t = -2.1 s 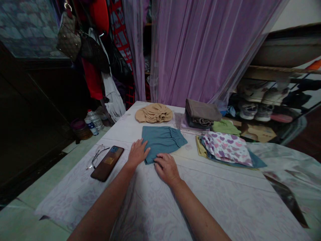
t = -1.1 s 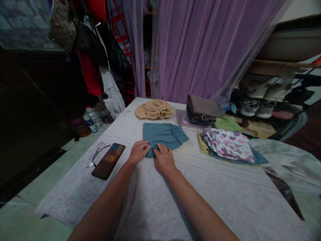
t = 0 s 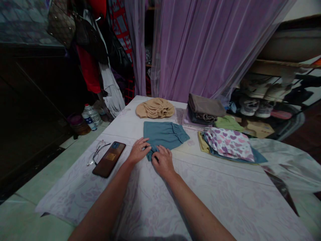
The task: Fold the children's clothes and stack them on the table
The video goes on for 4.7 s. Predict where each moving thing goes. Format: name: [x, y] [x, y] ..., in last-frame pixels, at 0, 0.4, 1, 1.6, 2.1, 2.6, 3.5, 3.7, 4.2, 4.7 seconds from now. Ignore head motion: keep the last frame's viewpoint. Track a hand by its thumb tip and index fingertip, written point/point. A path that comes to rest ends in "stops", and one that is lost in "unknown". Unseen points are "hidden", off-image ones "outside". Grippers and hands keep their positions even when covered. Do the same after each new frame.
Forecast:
teal ruffled child's garment: [164, 137] [163, 136] [163, 137] [163, 136] [164, 136] [164, 136] [173, 105] [176, 103] [173, 144] [169, 136]
left hand: [150, 147]/[150, 147] [150, 147]/[151, 150] [151, 148]/[151, 153] [154, 162]/[154, 159] [147, 158]/[153, 155] [145, 149]/[152, 141] [156, 89]/[156, 89] [156, 91]/[157, 90] [153, 146]/[156, 146] [154, 126]/[155, 123]
right hand: [153, 157]/[151, 159] [153, 161]/[150, 162] [162, 159]/[158, 154] [160, 158]/[157, 158] [156, 164]/[154, 153] [157, 154]/[156, 156] unknown

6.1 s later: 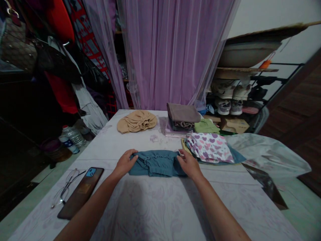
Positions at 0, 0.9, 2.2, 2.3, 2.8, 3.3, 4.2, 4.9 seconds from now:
teal ruffled child's garment: [157, 163] [156, 163] [158, 163] [157, 158] [155, 157] [157, 156] [153, 154] [156, 156]
left hand: [136, 156]/[138, 152] [137, 158]/[136, 154] [152, 152]/[152, 152] [151, 140]/[151, 141] [141, 151]/[137, 151] [138, 158]/[134, 161] [141, 157]/[138, 153] [133, 158]/[134, 159]
right hand: [178, 156]/[178, 150] [170, 157]/[170, 155] [166, 149]/[164, 143] [167, 139]/[166, 135] [180, 162]/[179, 154] [179, 163]/[182, 160] [158, 169]/[161, 166] [185, 163]/[182, 159]

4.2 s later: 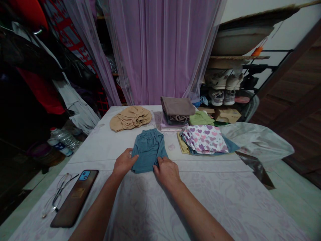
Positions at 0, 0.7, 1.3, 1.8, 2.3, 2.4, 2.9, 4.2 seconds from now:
teal ruffled child's garment: [149, 151] [153, 153] [153, 164] [149, 148] [149, 145] [149, 144] [162, 167] [208, 135]
left hand: [137, 155]/[134, 152] [129, 156]/[130, 157] [124, 175]/[128, 169] [131, 148]/[127, 142] [140, 155]/[146, 148] [140, 151]/[145, 147] [154, 157]/[155, 157] [187, 131]/[187, 125]
right hand: [155, 166]/[158, 162] [181, 157]/[179, 153] [188, 175]/[180, 163] [169, 144]/[169, 138] [153, 161]/[150, 146] [152, 157]/[148, 143] [175, 165]/[171, 161] [220, 130]/[220, 123]

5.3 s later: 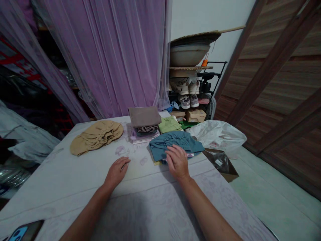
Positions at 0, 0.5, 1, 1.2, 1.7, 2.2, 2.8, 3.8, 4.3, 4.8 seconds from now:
tan pleated skirt: [97, 137] [97, 137] [100, 137] [100, 139] [103, 161] [96, 148] [107, 183] [117, 191] [115, 195] [117, 197]
left hand: [127, 164]/[131, 162] [104, 159]/[104, 152] [101, 141]/[103, 138] [97, 142]/[99, 141] [94, 181]/[100, 165] [44, 156]/[58, 144] [70, 128]/[69, 113] [80, 173]/[81, 176] [66, 187]/[67, 184] [120, 161]/[128, 157]
right hand: [167, 155]/[163, 152] [140, 167]/[137, 168] [140, 167]/[137, 169] [139, 167]/[136, 166] [119, 165]/[121, 154] [119, 137]/[114, 131] [118, 141]/[121, 143] [143, 170]/[144, 163] [143, 170]/[145, 161] [144, 176]/[137, 169]

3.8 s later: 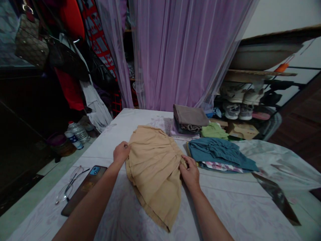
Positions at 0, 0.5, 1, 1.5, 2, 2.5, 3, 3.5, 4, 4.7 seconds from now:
tan pleated skirt: [154, 171] [153, 173] [154, 175] [153, 175] [159, 162] [157, 121] [142, 153] [142, 152] [145, 152] [135, 154]
left hand: [130, 146]/[129, 148] [121, 152]/[121, 150] [161, 147]/[167, 147] [157, 150]/[160, 151] [148, 129]/[144, 128] [136, 97]/[138, 96] [133, 176]/[140, 172] [144, 158]/[144, 160] [157, 168]/[157, 158] [117, 145]/[130, 143]
right hand: [182, 163]/[181, 157] [181, 163]/[182, 156] [179, 168]/[174, 160] [177, 168]/[170, 166] [180, 138]/[178, 135] [177, 103]/[172, 102] [172, 168]/[164, 167] [172, 151]/[174, 147] unknown

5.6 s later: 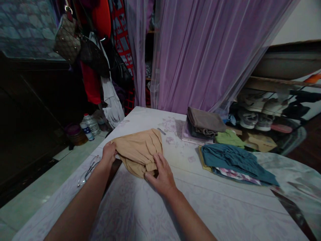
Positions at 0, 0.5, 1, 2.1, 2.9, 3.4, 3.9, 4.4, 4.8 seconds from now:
tan pleated skirt: [140, 151] [142, 150] [146, 140] [158, 159] [156, 159] [156, 161] [161, 162] [157, 162] [156, 161]
small grey clip: [161, 131] [161, 131] [161, 131] [161, 131] [161, 131] [161, 131] [164, 132] [155, 132] [110, 163]
right hand: [149, 173]/[153, 155] [150, 174]/[148, 161] [157, 134]/[156, 138] [185, 160]/[185, 156] [183, 157]/[185, 154] [185, 159]/[185, 157] stops

